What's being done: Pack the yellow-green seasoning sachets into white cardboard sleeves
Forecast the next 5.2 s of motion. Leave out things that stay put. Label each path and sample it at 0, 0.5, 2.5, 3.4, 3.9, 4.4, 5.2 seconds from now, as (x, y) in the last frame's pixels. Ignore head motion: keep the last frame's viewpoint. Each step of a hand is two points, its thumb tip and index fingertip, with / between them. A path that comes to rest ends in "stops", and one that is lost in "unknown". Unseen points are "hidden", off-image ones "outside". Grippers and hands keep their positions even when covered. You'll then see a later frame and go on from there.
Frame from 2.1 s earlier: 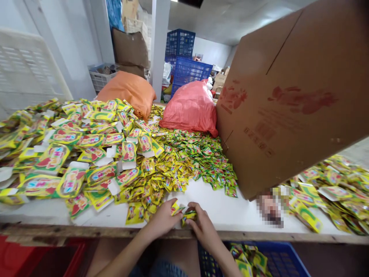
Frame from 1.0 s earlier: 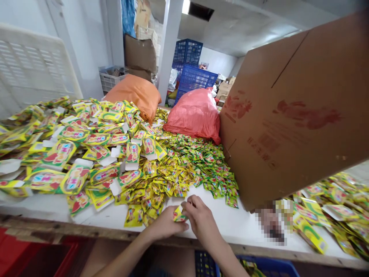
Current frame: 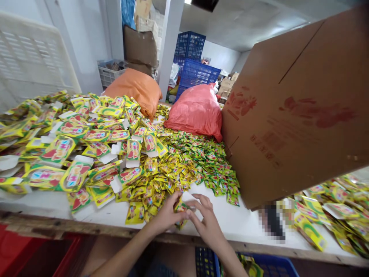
yellow-green printed cardboard sleeve: (134, 150) (134, 150) (134, 150) (139, 145) (169, 198) (180, 207) (162, 207)
bunch of yellow-green seasoning sachets: hidden hidden hidden (209, 195) (220, 190) (200, 215) (186, 215)
left hand: (190, 215)/(188, 198) (181, 210)/(182, 213) (125, 158)/(140, 154) (142, 154)/(147, 147) (176, 207)/(173, 191) (186, 215)/(186, 201) (171, 219)/(169, 216)
right hand: (189, 212)/(187, 210) (186, 209)/(182, 209) (234, 222)/(231, 221) (211, 193)/(212, 190) (216, 190)/(222, 185) (203, 214)/(200, 207) (185, 216)/(183, 216)

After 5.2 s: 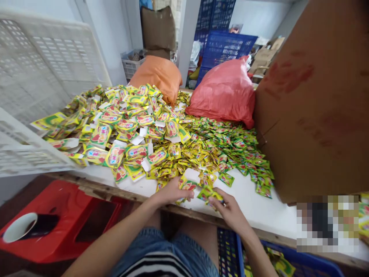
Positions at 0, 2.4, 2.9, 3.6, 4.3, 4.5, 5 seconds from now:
yellow-green printed cardboard sleeve: (187, 185) (212, 204) (209, 205) (209, 204) (211, 199) (213, 200) (215, 202)
left hand: (196, 196)/(193, 194) (227, 216)/(227, 200) (149, 224)/(149, 220) unknown
right hand: (209, 196)/(207, 196) (214, 205)/(213, 200) (212, 203)/(209, 197) (212, 197)/(219, 188) (221, 194)/(220, 187) (221, 194)/(222, 185) (220, 195)/(218, 193)

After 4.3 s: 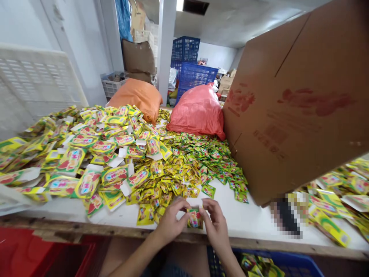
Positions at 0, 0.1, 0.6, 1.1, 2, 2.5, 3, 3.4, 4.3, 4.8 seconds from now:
yellow-green printed cardboard sleeve: (194, 218) (196, 219) (198, 220) (197, 221) (213, 225) hidden hidden hidden hidden hidden
yellow-green printed cardboard sleeve: (138, 178) (138, 178) (138, 178) (138, 178) (138, 178) (161, 196) (162, 209) (164, 217) (184, 208) (189, 211)
bunch of yellow-green seasoning sachets: hidden hidden hidden hidden hidden hidden (189, 195) (209, 186) (194, 200) (193, 200)
left hand: (191, 215)/(193, 211) (192, 212)/(192, 199) (196, 210)/(200, 211) (197, 215)/(200, 209) (185, 208)/(187, 193) (151, 203)/(157, 185) (167, 201)/(167, 195) (172, 206)/(170, 203) (194, 214)/(193, 207) (199, 218)/(199, 210)
right hand: (203, 210)/(201, 202) (204, 210)/(204, 200) (202, 211)/(201, 209) (205, 216)/(202, 210) (224, 225)/(221, 216) (198, 210)/(197, 199) (185, 198)/(181, 191) (205, 189)/(205, 188) (195, 201)/(193, 195) (200, 203)/(194, 202)

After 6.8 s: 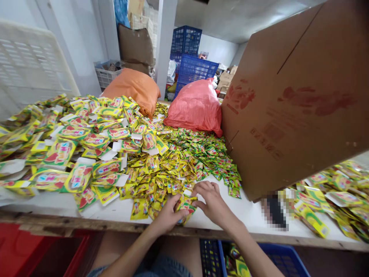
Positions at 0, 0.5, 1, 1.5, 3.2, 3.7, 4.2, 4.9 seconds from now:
yellow-green printed cardboard sleeve: (107, 168) (107, 168) (107, 168) (107, 168) (107, 168) (132, 178) (169, 211) (178, 207)
bunch of yellow-green seasoning sachets: hidden hidden hidden hidden hidden (206, 190) (201, 175) (199, 217)
left hand: (189, 212)/(188, 201) (188, 211)/(187, 193) (184, 208)/(178, 194) (183, 208)/(182, 207) (108, 184)/(125, 172) (141, 180)/(136, 163) (176, 207)/(169, 189) (187, 211)/(184, 204)
right hand: (194, 201)/(192, 198) (192, 203)/(190, 202) (186, 208)/(183, 206) (190, 205)/(186, 204) (204, 199)/(202, 199) (206, 191)/(207, 190) (199, 176)/(201, 176) (203, 218)/(199, 215)

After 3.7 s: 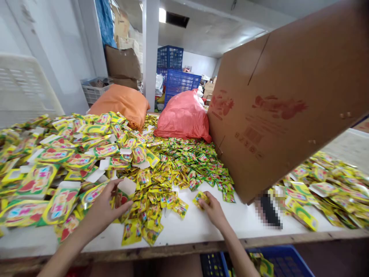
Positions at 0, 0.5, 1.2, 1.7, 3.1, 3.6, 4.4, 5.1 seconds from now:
yellow-green printed cardboard sleeve: (121, 199) (162, 230) (171, 224) (172, 219) (175, 222) (178, 223) (177, 232) (177, 233)
bunch of yellow-green seasoning sachets: (201, 200) (195, 185) (196, 231) (182, 208) (183, 210) hidden hidden hidden
left hand: (131, 200)/(125, 182) (170, 225)/(162, 204) (181, 227)/(179, 219) (183, 230)/(182, 222) (185, 227)/(185, 216) (190, 229)/(187, 212) (177, 226)/(181, 219) (177, 223)/(182, 220)
right hand: (201, 201)/(201, 200) (193, 186)/(195, 185) (200, 232)/(196, 229) (181, 206)/(181, 203) (185, 212)/(187, 207) (186, 216)/(183, 217) (186, 220)/(181, 221) (186, 224)/(181, 220)

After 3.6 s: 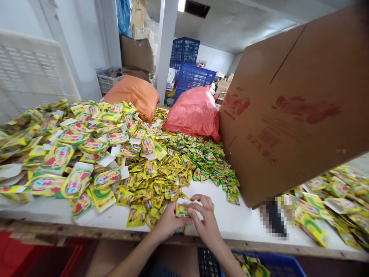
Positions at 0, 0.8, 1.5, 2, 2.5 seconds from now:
yellow-green printed cardboard sleeve: (182, 213) (180, 221) stops
left hand: (192, 222)/(190, 205) (180, 217)/(184, 211) (181, 214)/(185, 212) (183, 211)/(186, 213) (178, 220)/(176, 202)
right hand: (189, 208)/(186, 209) (189, 212)/(184, 212) (188, 216)/(184, 212) (189, 214)/(185, 211) (182, 215)/(180, 214)

